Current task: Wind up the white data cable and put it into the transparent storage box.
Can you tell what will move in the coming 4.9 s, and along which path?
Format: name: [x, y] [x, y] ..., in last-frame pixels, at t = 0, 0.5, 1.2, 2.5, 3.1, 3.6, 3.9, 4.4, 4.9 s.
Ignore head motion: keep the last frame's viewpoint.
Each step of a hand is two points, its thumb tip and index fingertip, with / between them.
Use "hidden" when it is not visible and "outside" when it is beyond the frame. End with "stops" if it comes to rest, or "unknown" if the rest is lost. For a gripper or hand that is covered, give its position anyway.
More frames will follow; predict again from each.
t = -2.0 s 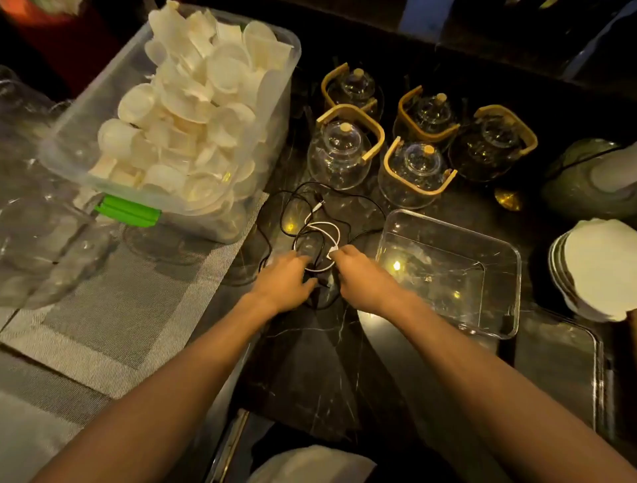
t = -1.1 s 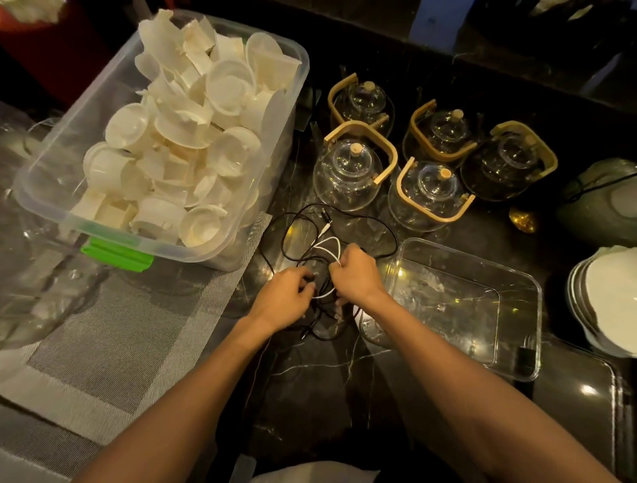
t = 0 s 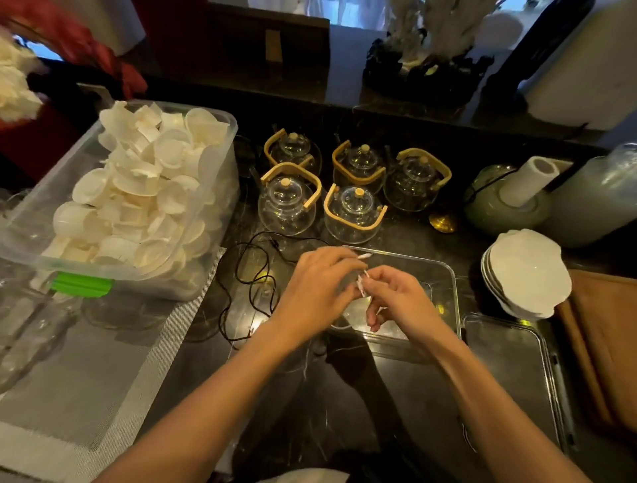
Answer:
white data cable: [360, 281] [377, 313] [361, 293] [348, 278] [375, 309] [356, 291] [356, 283] [356, 293] [381, 276]
left hand: [361, 285]/[363, 262] [356, 260]/[365, 260] [354, 235]/[372, 231] [343, 245]/[375, 259] [383, 268]/[387, 300] [359, 263]/[383, 279] [359, 252]/[377, 265] [370, 254]/[373, 278] [373, 239]/[372, 274]
right hand: [364, 279]/[357, 286] [408, 293]/[407, 290] [359, 292]/[348, 304] [357, 275]/[354, 292] [379, 289]/[402, 308] [370, 271]/[366, 285] [367, 295]/[369, 311] [366, 313]/[360, 302] [378, 296]/[376, 296]

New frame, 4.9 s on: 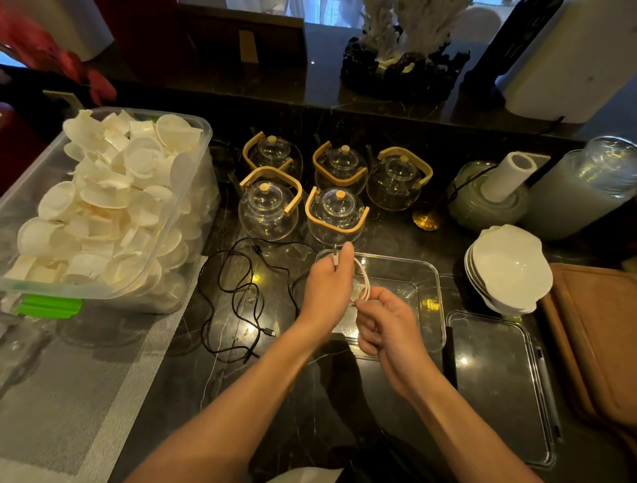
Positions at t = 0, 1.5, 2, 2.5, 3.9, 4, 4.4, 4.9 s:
white data cable: [360, 282] [353, 290] [359, 291] [360, 295] [357, 289] [361, 291] [357, 298] [352, 297]
left hand: [351, 244]/[351, 280] [346, 268]/[349, 301] [348, 270]/[354, 303] [359, 284]/[351, 317] [350, 273]/[352, 289] [354, 277]/[355, 292] [358, 298]/[355, 308] [352, 284]/[357, 300]
right hand: [359, 302]/[357, 302] [354, 296]/[344, 289] [355, 298]/[354, 292] [373, 278]/[365, 277] [360, 295]/[344, 292] [355, 301]/[351, 297] [361, 294]/[363, 301] [366, 288]/[353, 297]

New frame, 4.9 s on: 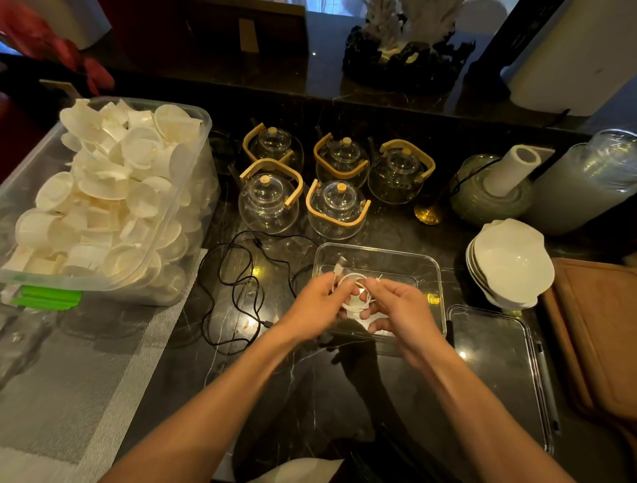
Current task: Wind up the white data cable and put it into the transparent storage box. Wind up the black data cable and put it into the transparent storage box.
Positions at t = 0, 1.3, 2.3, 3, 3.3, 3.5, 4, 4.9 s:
white data cable: [353, 291] [349, 280] [334, 284] stops
black data cable: [236, 307] [236, 307] [279, 302] [275, 305] [285, 293] [295, 297] [351, 307] [353, 305]
left hand: [353, 277]/[358, 294] [339, 268]/[343, 265] [250, 303]/[242, 285] [250, 267]/[256, 282] [259, 248]/[270, 252] [270, 234]/[283, 234] [350, 240]/[365, 241] [353, 228]/[389, 233]
right hand: [367, 282]/[354, 290] [353, 283]/[357, 287] [286, 272]/[287, 270] [274, 261]/[274, 272] [282, 265]/[279, 275] [306, 289]/[302, 299] [350, 310]/[350, 329] [353, 311]/[368, 334]

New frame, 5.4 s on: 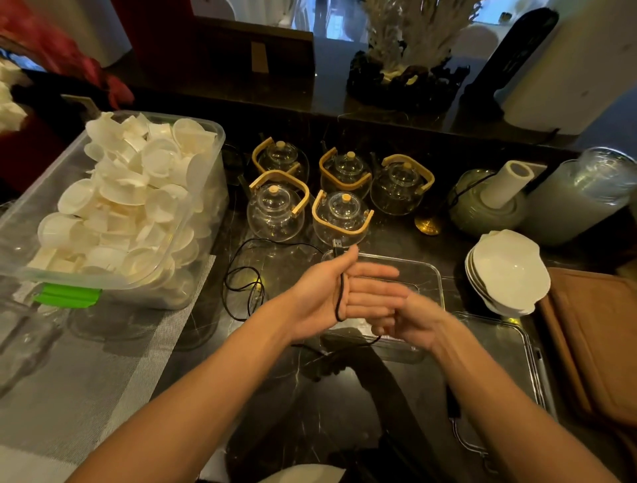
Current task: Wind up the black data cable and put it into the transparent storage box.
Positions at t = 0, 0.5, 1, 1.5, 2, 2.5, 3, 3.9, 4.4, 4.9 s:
black data cable: [340, 309] [330, 289] [326, 292] [332, 293] [347, 301] [330, 271] [334, 311] [338, 284] [349, 305] [338, 280]
left hand: [358, 249]/[398, 276] [341, 264]/[356, 305] [325, 224]/[360, 236] [332, 216]/[371, 221] [353, 258]/[375, 293] [332, 220]/[355, 228] [364, 270]/[385, 302] [346, 233]/[371, 241] [363, 269]/[382, 300] [338, 244]/[357, 252]
right hand: [360, 288]/[358, 299] [361, 226]/[371, 242] [331, 292]/[331, 322] [363, 308]/[366, 328] [359, 248]/[361, 271] [340, 281]/[354, 323] [363, 260]/[379, 281] [361, 290]/[386, 325] [368, 258]/[367, 268] [348, 273]/[337, 294]

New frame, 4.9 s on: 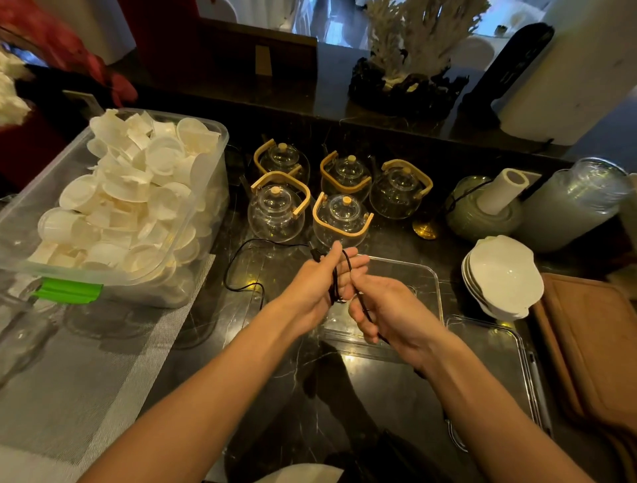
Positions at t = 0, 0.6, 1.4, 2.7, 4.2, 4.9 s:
black data cable: [340, 281] [343, 277] [361, 312] [359, 297] [351, 308] [352, 277]
left hand: [341, 245]/[358, 253] [338, 224]/[347, 242] [373, 270]/[337, 290] [362, 253]/[363, 276] [350, 259]/[363, 290] [351, 277]/[345, 268]
right hand: [350, 274]/[339, 294] [363, 302]/[372, 323] [361, 289]/[342, 291] [361, 295]/[357, 298] [350, 295]/[346, 282] [408, 264]/[402, 264]

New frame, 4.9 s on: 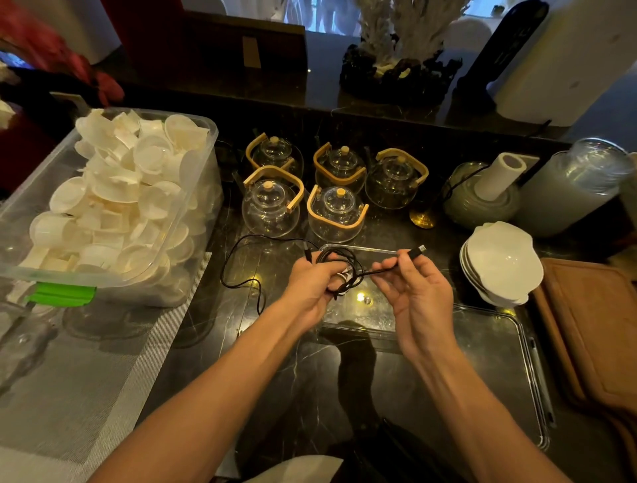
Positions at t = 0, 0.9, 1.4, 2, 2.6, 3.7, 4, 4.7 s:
black data cable: [345, 270] [351, 284] [347, 284] [346, 284] [349, 293] [337, 294] stops
left hand: [345, 270]/[339, 261] [344, 247]/[350, 269] [345, 246]/[341, 268] [340, 256]/[338, 270] [348, 268]/[347, 280] [339, 236]/[334, 271] [347, 247]/[337, 275] [347, 254]/[337, 278]
right hand: [401, 255]/[395, 255] [366, 270]/[356, 261] [346, 289]/[335, 290] [341, 293]/[347, 265] [353, 275]/[356, 266] [351, 291]/[341, 291] [351, 293]/[338, 293] [341, 303]/[343, 296]

